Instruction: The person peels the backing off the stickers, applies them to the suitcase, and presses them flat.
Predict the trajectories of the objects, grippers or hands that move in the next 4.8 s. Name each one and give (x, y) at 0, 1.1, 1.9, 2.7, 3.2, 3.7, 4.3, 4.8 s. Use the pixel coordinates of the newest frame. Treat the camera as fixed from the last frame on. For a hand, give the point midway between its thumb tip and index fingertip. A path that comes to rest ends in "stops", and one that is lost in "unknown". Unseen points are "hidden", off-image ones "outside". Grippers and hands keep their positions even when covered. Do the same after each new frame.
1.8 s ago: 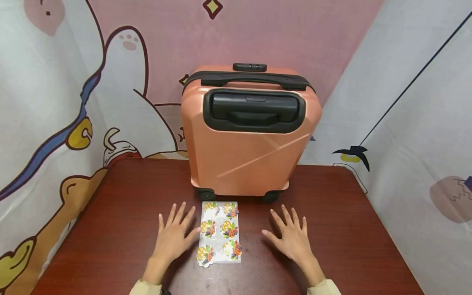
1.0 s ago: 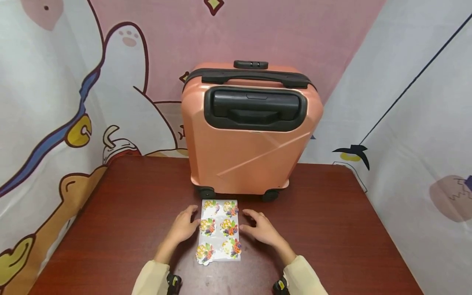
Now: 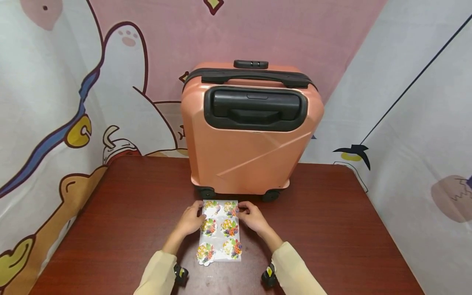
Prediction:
colorful fruit sticker: (212, 208) (212, 211) (215, 211) (220, 213) (221, 213) (220, 215) (224, 215) (224, 214)
left hand: (209, 210) (209, 207) (213, 208) (218, 209) (218, 207) (217, 206) (209, 205) (220, 210)
right hand: (242, 211) (244, 210) (240, 205) (231, 209) (232, 210) (231, 213) (234, 214) (235, 214)

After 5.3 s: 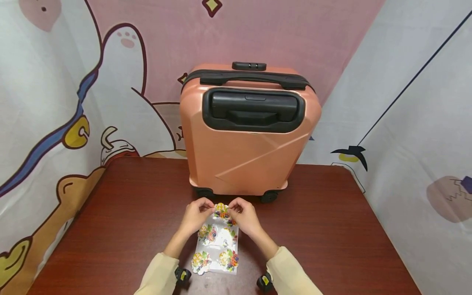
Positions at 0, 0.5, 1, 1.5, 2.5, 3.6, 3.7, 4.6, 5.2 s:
colorful fruit sticker: (221, 211) (219, 188) (217, 167) (215, 153) (209, 140) stops
left hand: (219, 209) (218, 185) (214, 166) (213, 152) (207, 139) (206, 137) (206, 138) (200, 142) (202, 145)
right hand: (233, 211) (232, 190) (229, 169) (226, 155) (220, 142) (221, 140) (223, 141) (233, 142) (217, 152)

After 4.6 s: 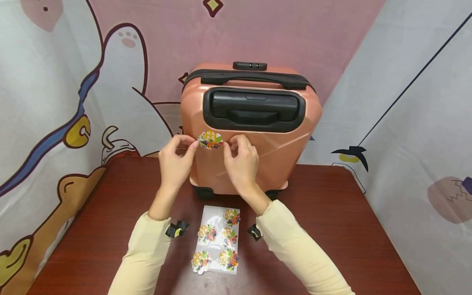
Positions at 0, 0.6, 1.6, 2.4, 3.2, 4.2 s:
left hand: (201, 142) (203, 145) (204, 145) (204, 146) (205, 146) (206, 153)
right hand: (233, 142) (217, 151) (212, 148) (221, 155) (227, 149) (234, 150)

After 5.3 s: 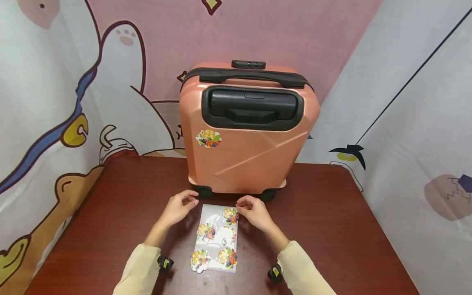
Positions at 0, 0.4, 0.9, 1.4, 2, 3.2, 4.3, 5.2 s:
left hand: (203, 199) (203, 209) (207, 211) (207, 209) (209, 208) (209, 206) (207, 206) (205, 207)
right hand: (242, 207) (245, 215) (243, 216) (242, 213) (242, 210) (244, 210) (244, 214) (246, 215)

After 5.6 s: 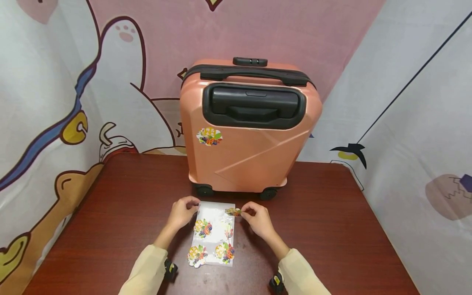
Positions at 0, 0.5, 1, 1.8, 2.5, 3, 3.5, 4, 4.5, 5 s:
colorful fruit sticker: (233, 211) (231, 210) (227, 207) (227, 194) (233, 167) (235, 153) (237, 144) (239, 141) stops
left hand: (204, 205) (213, 205) (222, 209) (224, 194) (230, 167) (232, 152) (234, 142) (235, 139) stops
right hand: (247, 214) (244, 212) (241, 209) (241, 197) (245, 169) (249, 154) (251, 145) (251, 140) stops

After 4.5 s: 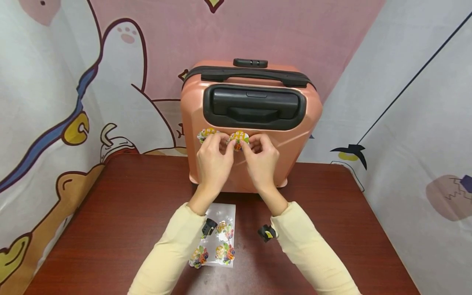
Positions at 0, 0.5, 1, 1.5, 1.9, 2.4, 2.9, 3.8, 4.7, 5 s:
left hand: (236, 139) (236, 138) (236, 138) (236, 138) (235, 137) (232, 138) (226, 139) (232, 144) stops

